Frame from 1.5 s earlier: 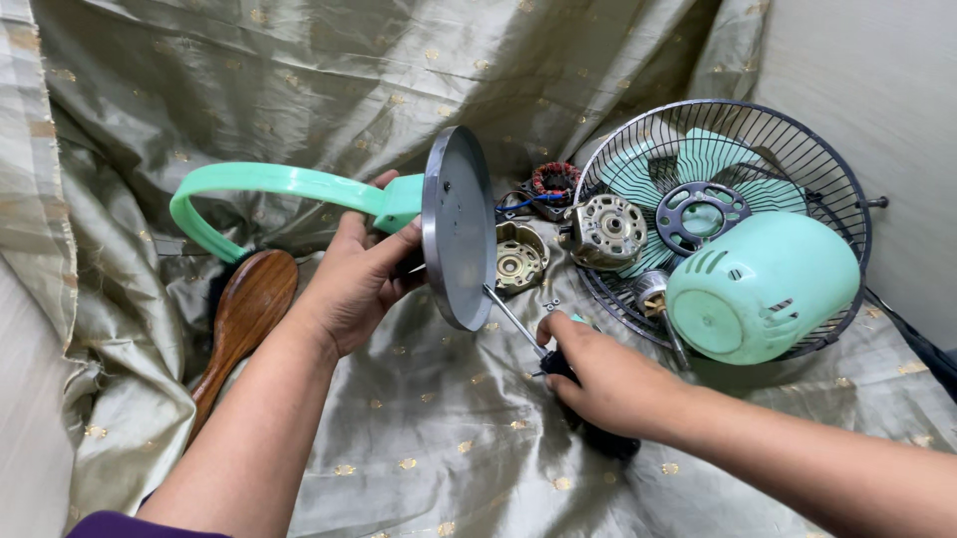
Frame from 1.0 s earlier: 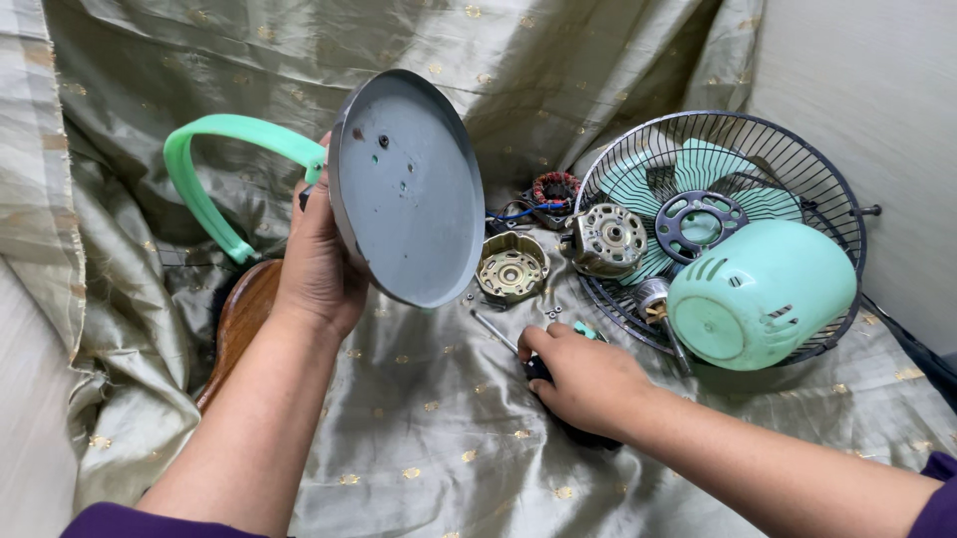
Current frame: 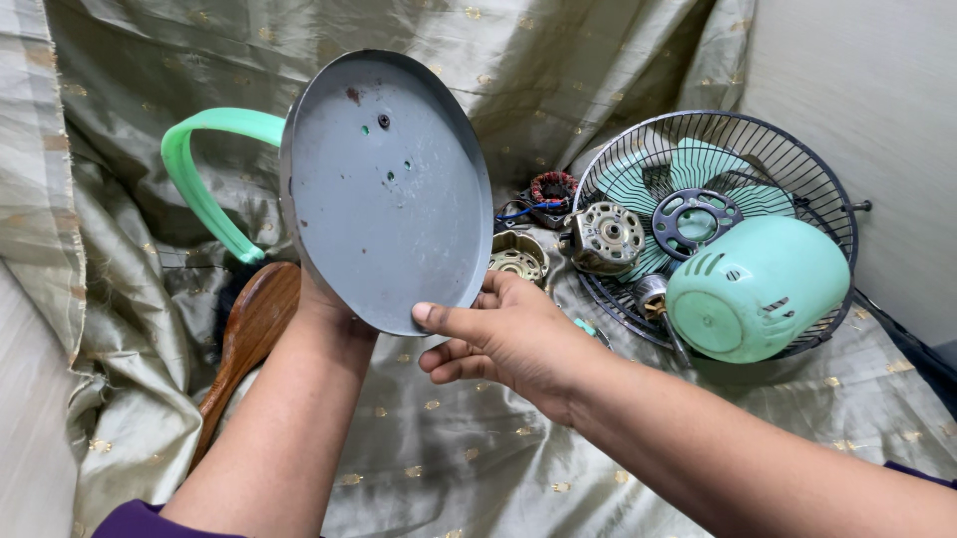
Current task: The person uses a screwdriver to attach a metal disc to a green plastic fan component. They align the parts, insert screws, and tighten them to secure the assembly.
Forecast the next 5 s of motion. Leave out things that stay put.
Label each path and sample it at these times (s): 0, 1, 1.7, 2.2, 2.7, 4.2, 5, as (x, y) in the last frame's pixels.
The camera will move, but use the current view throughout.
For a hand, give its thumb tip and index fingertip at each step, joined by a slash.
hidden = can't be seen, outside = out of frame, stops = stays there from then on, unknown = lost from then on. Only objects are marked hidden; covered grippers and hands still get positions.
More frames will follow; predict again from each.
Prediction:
gray metal disc with green plastic arm: (387, 193) hidden hidden hidden hidden hidden (414, 226)
small metal screw: hidden hidden hidden (447, 152) (425, 199) (391, 182) (424, 212)
right hand: (422, 307)/(436, 291) (568, 303)/(555, 294) (549, 307)/(549, 301) (451, 158)/(448, 156) (430, 200)/(437, 183) (399, 177)/(406, 167) (432, 221)/(436, 215)

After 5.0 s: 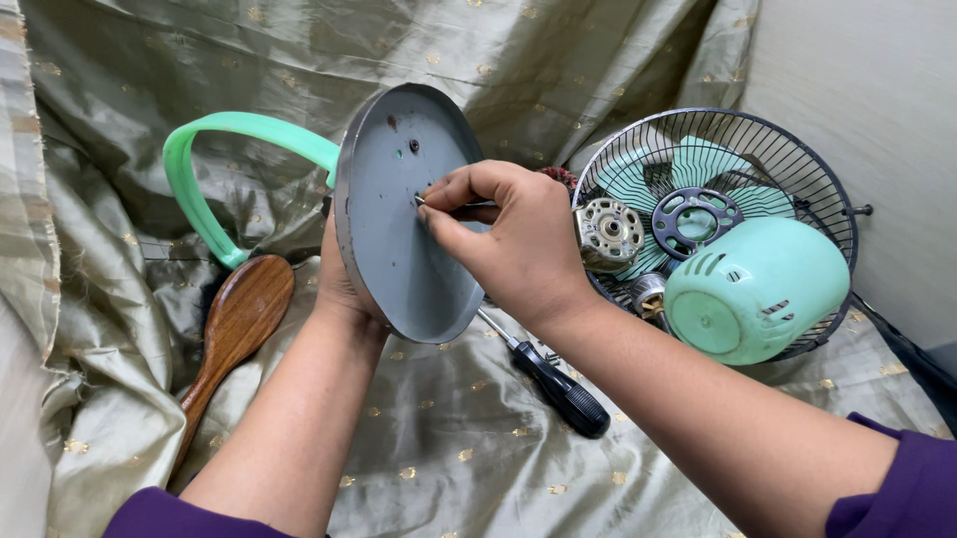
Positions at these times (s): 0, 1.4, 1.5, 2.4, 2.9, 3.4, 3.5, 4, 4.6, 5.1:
gray metal disc with green plastic arm: (407, 214) (452, 250) (450, 249) (453, 244) (455, 241) (456, 244) (453, 245) (424, 236) (444, 258) (444, 255)
black-handled screwdriver: (549, 380) (549, 380) (549, 380) (549, 380) (527, 346) (542, 347) (571, 344) (619, 273) (615, 249) (606, 227)
small metal screw: (419, 199) hidden hidden hidden (462, 220) (462, 221) (460, 221) (429, 214) (455, 237) (454, 231)
left hand: (368, 172)/(398, 159) (428, 178)/(416, 161) (424, 179)/(416, 165) (417, 176)/(416, 158) (417, 175)/(413, 157) (416, 179)/(408, 157) (410, 178)/(406, 156) (375, 185)/(411, 186) (408, 192)/(409, 178) (416, 188)/(426, 172)
right hand: (427, 209)/(431, 202) (468, 212)/(467, 253) (469, 204)/(463, 265) (470, 201)/(482, 245) (514, 368)/(519, 320) (520, 349)/(524, 321) (536, 322)/(537, 321) (598, 299)/(589, 263) (606, 276)/(592, 232) (592, 231)/(593, 202)

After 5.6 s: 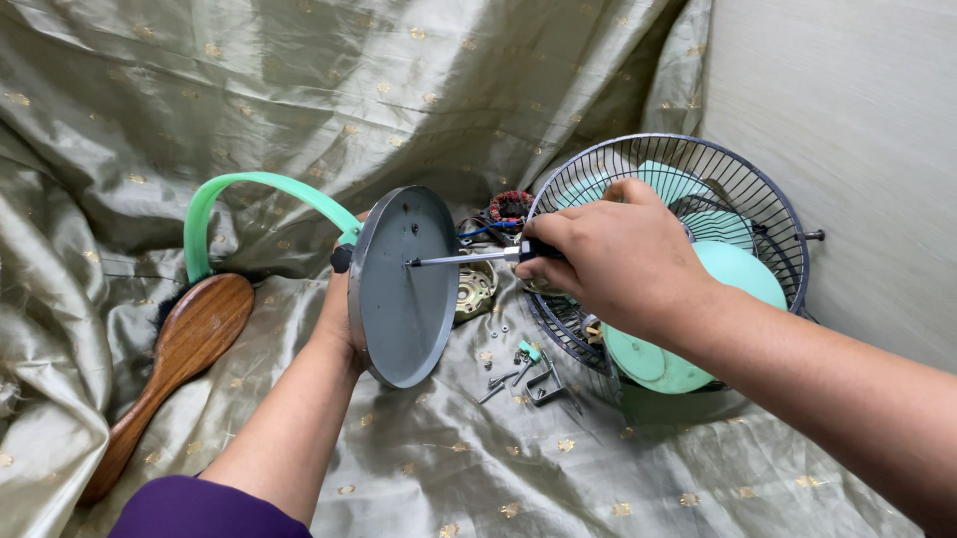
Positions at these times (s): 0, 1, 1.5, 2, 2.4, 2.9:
black-handled screwdriver: (531, 250) (542, 265) (541, 250) (549, 258) (541, 256) (537, 244)
left hand: (374, 219)/(409, 220) (391, 230)/(402, 219) (384, 225)/(414, 224) (400, 234)/(402, 220) (384, 227)/(410, 223) (387, 230)/(412, 225)
right hand: (516, 272)/(531, 240) (530, 292)/(532, 238) (533, 275)/(544, 247) (554, 280)/(558, 238) (525, 289)/(545, 244) (530, 266)/(543, 245)

